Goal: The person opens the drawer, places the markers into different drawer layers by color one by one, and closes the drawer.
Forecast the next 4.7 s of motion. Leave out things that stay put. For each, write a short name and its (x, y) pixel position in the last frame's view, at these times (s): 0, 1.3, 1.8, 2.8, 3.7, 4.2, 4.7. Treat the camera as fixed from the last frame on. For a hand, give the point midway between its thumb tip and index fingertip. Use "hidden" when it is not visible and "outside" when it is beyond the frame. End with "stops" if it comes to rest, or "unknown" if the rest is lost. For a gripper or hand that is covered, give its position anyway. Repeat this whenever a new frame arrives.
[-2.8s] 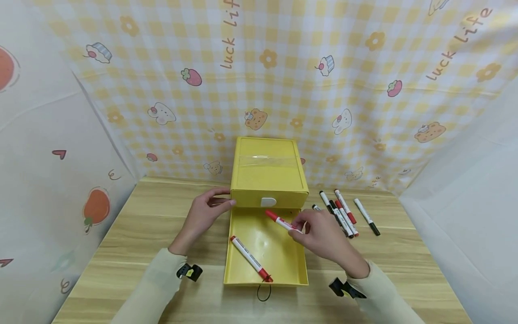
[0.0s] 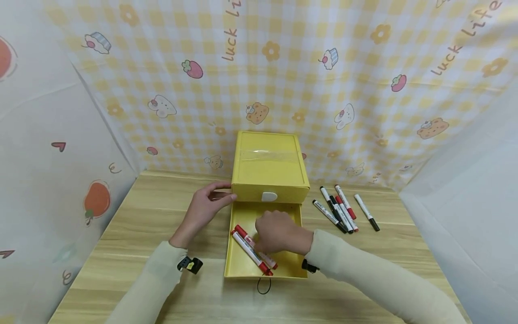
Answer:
red-capped white marker: (347, 213) (347, 213) (347, 213) (345, 213) (341, 209) (335, 207) (328, 209)
right hand: (259, 246) (340, 208) (350, 218) (349, 226) (346, 222) (341, 220) (339, 223)

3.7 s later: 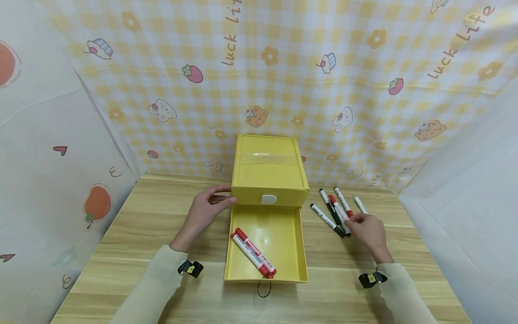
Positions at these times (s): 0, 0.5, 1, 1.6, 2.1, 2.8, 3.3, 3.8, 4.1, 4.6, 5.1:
red-capped white marker: (341, 212) (334, 209) (327, 211) (325, 220) (313, 223) (286, 221) (270, 222) (259, 231) (255, 233) stops
right hand: (346, 224) (341, 222) (339, 225) (337, 235) (323, 237) (296, 233) (281, 231) (271, 237) (270, 240) (267, 245) (267, 248)

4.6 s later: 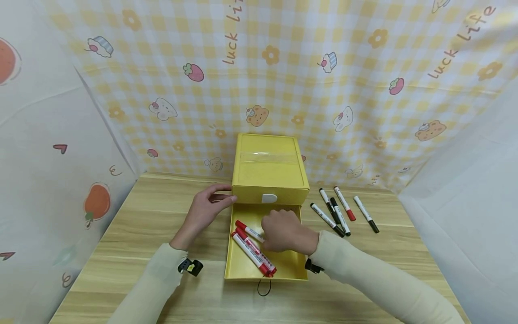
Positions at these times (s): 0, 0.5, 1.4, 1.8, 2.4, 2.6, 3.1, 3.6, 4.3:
right hand: (267, 244) (268, 247) (285, 230) (315, 213) (346, 203) (348, 207) (345, 213) stops

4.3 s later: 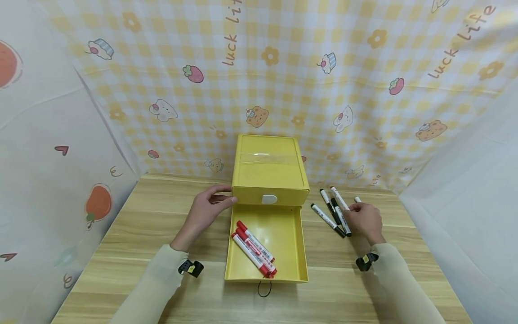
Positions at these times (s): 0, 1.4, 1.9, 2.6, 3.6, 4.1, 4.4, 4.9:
red-capped white marker: (342, 202) (333, 204) (329, 205) (326, 217) (304, 223) (284, 223) (273, 222) (262, 225)
right hand: (346, 214) (339, 214) (338, 216) (337, 229) (314, 233) (293, 233) (283, 230) (279, 230)

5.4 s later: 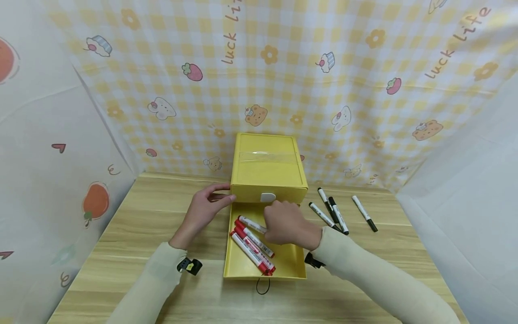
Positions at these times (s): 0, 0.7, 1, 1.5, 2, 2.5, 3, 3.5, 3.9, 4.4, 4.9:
yellow drawer with black loop pull: (265, 242) (265, 242) (265, 242) (265, 242) (265, 242) (265, 242) (265, 242) (265, 241) (265, 235) (265, 228) (265, 221)
red-capped white marker: (254, 248) (254, 248) (254, 248) (254, 248) (254, 248) (254, 248) (254, 248) (255, 247) (256, 239) (257, 226) (256, 215)
red-capped white marker: (255, 238) (255, 238) (255, 238) (255, 238) (255, 238) (255, 238) (255, 238) (255, 238) (255, 231) (256, 222) (257, 212)
red-capped white marker: (258, 228) (260, 234) (259, 235) (259, 236) (259, 236) (259, 236) (259, 236) (259, 235) (259, 227) (261, 218) (263, 210)
right hand: (271, 233) (266, 239) (267, 238) (273, 241) (279, 262) (267, 291) (262, 296) (264, 295) (263, 280) (261, 262) (261, 246)

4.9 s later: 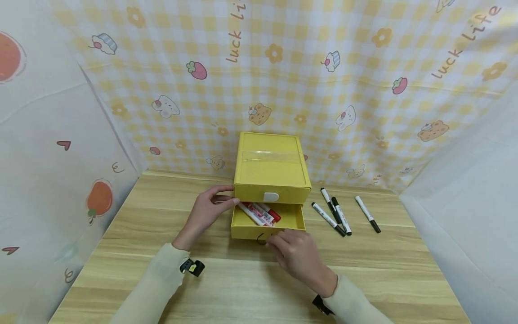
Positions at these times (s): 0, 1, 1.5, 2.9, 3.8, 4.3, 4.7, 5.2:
yellow drawer with black loop pull: (268, 221) (268, 212) stops
yellow drawer with white handle: hidden (261, 224) (261, 224) (264, 222) (264, 232) (265, 241) (265, 247) (265, 254)
left hand: (233, 195) (232, 196) (232, 195) (231, 210) stops
right hand: (264, 245) (267, 221) (267, 219) (269, 226) (269, 245) (270, 266) (270, 283) (272, 298)

